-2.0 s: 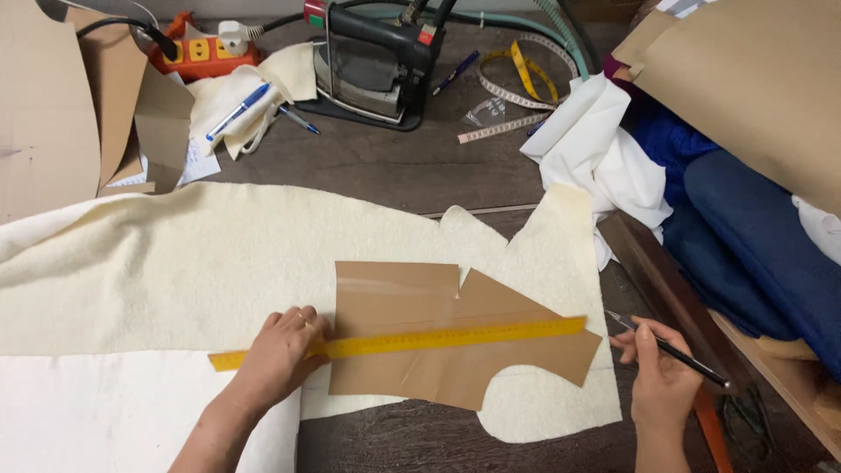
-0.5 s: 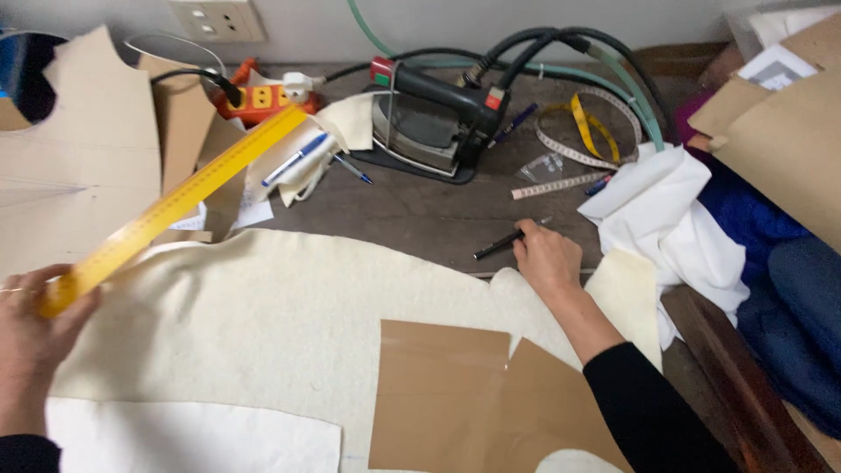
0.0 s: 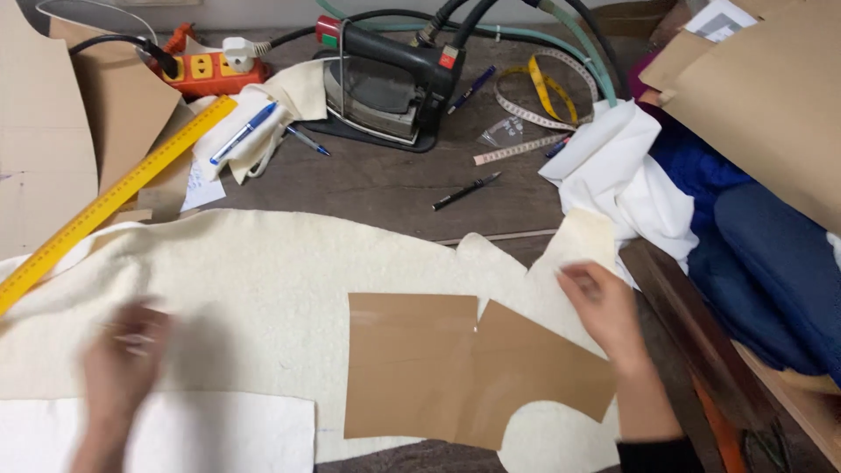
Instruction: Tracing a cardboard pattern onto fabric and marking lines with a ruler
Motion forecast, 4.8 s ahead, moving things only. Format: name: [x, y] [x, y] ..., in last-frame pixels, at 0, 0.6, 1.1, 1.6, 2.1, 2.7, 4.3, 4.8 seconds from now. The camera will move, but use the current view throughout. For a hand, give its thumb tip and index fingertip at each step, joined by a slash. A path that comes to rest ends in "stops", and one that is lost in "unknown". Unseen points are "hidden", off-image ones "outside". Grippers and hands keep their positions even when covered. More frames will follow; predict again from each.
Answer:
black pen: [467, 191] [467, 191] [467, 191] [467, 191] [486, 211] [502, 218] stops
brown cardboard pattern piece: [463, 363] [466, 362] [464, 360] [405, 322] [405, 316] [409, 317] hidden hidden
left hand: [162, 321]/[149, 305] [339, 403]/[332, 389] [340, 408]/[341, 402] [279, 377]/[281, 370] [276, 367]/[280, 360] [281, 360]/[283, 353] unknown
right hand: [560, 278]/[561, 275] [626, 382]/[628, 376] [614, 383]/[615, 386] [548, 259]/[539, 248] [513, 219]/[514, 208] [585, 348]/[581, 357] [601, 267]/[578, 267] [505, 436]/[512, 389]

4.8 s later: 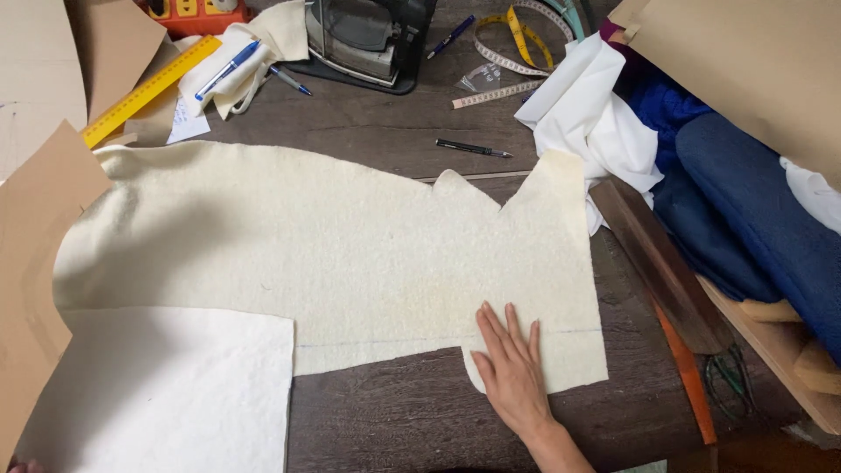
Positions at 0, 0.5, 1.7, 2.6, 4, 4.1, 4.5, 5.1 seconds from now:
brown cardboard pattern piece: hidden hidden [11, 262] [24, 258] [181, 247] [181, 246] [179, 214] [127, 231]
right hand: [474, 354]/[482, 311] [523, 353]/[526, 317] [544, 346]/[536, 335] [551, 345]/[542, 335] [490, 287]/[489, 288] [490, 288]/[489, 290] [491, 292]/[490, 289] [548, 292]/[547, 289]

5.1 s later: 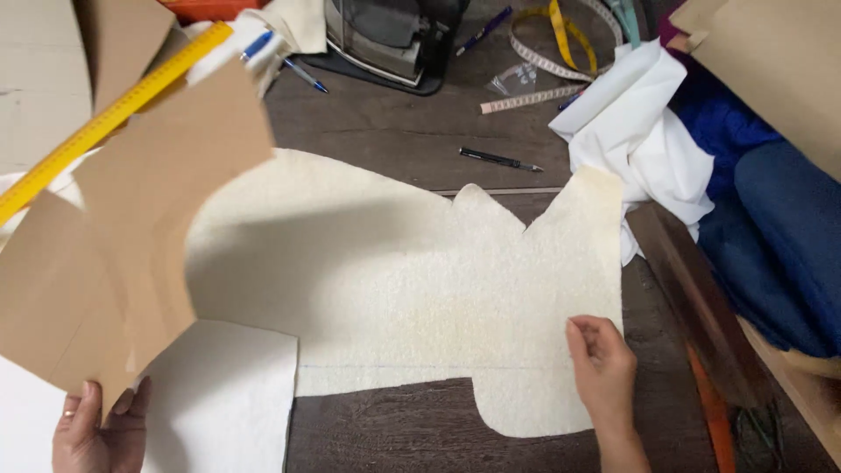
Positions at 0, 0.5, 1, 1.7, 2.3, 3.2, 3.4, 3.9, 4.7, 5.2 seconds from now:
brown cardboard pattern piece: [125, 236] outside [245, 379] outside outside outside outside outside [233, 373] [348, 297]
left hand: [94, 384]/[86, 368] outside outside outside outside outside outside outside outside [226, 337]/[231, 337]
right hand: [569, 330]/[569, 325] [641, 380]/[632, 382] [638, 387]/[629, 384] [631, 341]/[621, 328] [630, 335]/[621, 330] [620, 330]/[611, 329] [617, 332]/[604, 331] [618, 331]/[608, 334] [633, 322]/[619, 331] [568, 316]/[529, 303]

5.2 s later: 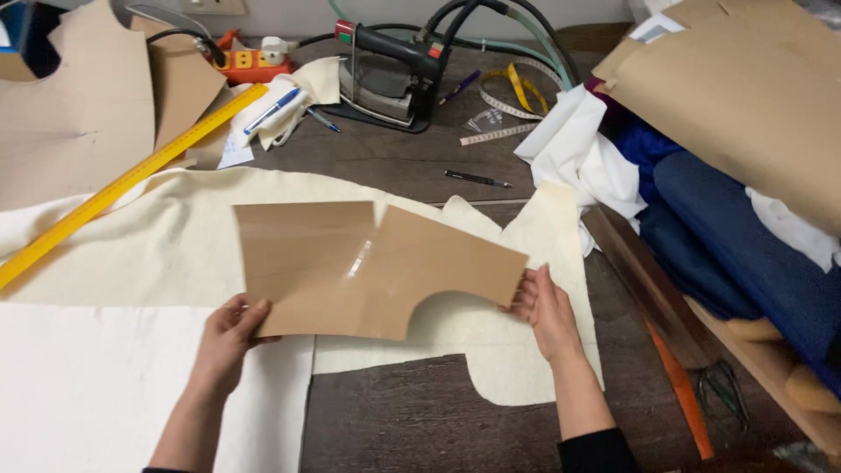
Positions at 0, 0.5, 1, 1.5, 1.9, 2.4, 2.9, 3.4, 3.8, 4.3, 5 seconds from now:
brown cardboard pattern piece: [365, 267] [408, 275] [407, 276] [405, 274] [406, 265] [416, 261] [416, 263] [417, 261] [416, 261] [416, 261] [444, 269]
left hand: [265, 305]/[267, 308] [315, 292]/[319, 294] [314, 291]/[318, 292] [313, 291]/[315, 292] [310, 284]/[309, 288] [326, 274]/[316, 282] [324, 275]/[314, 282] [326, 275]/[315, 283] [326, 274]/[315, 282] [326, 275]/[315, 283] [347, 281]/[344, 289]
right hand: [538, 269]/[509, 271] [527, 283]/[534, 297] [525, 283]/[533, 299] [524, 285]/[532, 298] [533, 281]/[533, 286] [538, 283]/[547, 287] [536, 282]/[546, 288] [535, 282]/[546, 288] [535, 281]/[546, 288] [536, 281]/[546, 287] [575, 289]/[580, 290]

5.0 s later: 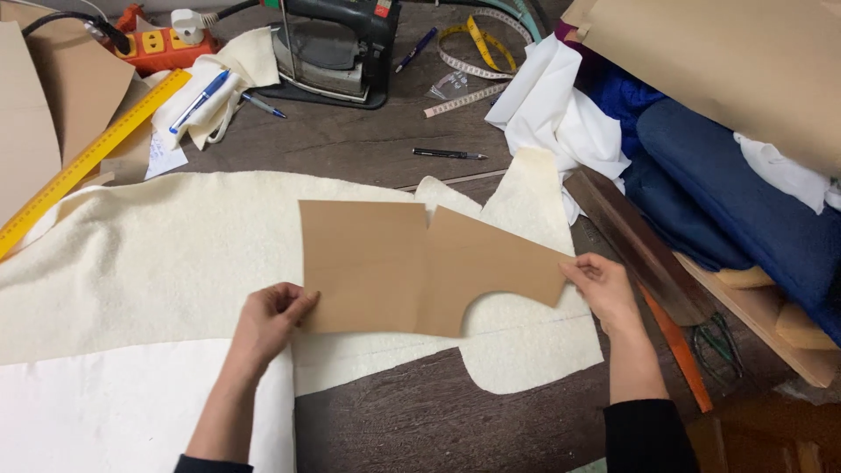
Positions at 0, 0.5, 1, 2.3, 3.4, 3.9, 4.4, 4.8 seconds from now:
left hand: [314, 296]/[312, 304] [331, 303]/[326, 315] [332, 304]/[324, 309] [325, 301]/[317, 307] stops
right hand: [561, 267]/[566, 266] [566, 275]/[573, 279] [563, 274]/[573, 280] [561, 278]/[570, 283] [550, 305]/[543, 286] stops

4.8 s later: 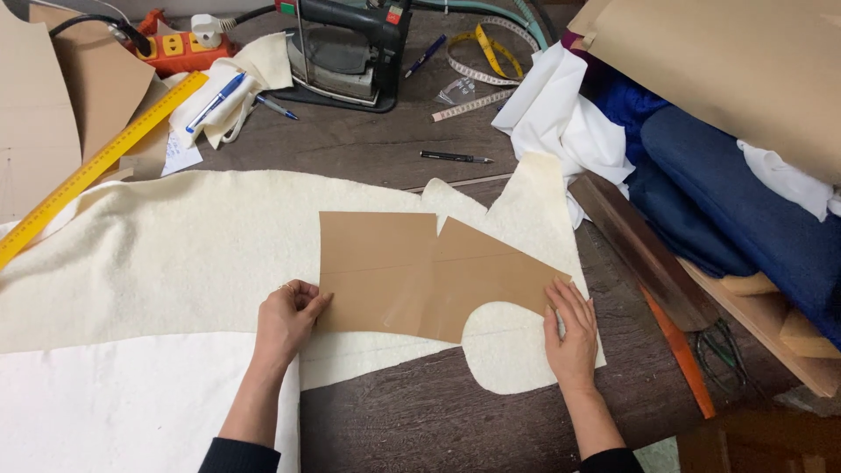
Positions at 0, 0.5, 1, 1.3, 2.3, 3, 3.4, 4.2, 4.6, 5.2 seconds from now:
brown cardboard pattern piece: [431, 273] [433, 272] [432, 274] [432, 274] [432, 274] [434, 270] [430, 252] stops
left hand: [327, 297]/[321, 302] [311, 307]/[310, 290] [334, 340]/[350, 314] [339, 331]/[356, 308] [372, 346]/[414, 310] [386, 316]/[412, 296] [385, 283]/[377, 280] [377, 276]/[361, 282] stops
right hand: [548, 310]/[544, 291] [547, 310]/[544, 290] [547, 310]/[544, 291] [547, 310]/[544, 292] [545, 311]/[543, 291] [572, 313]/[574, 293] [567, 311]/[567, 296] [558, 311]/[557, 300] stops

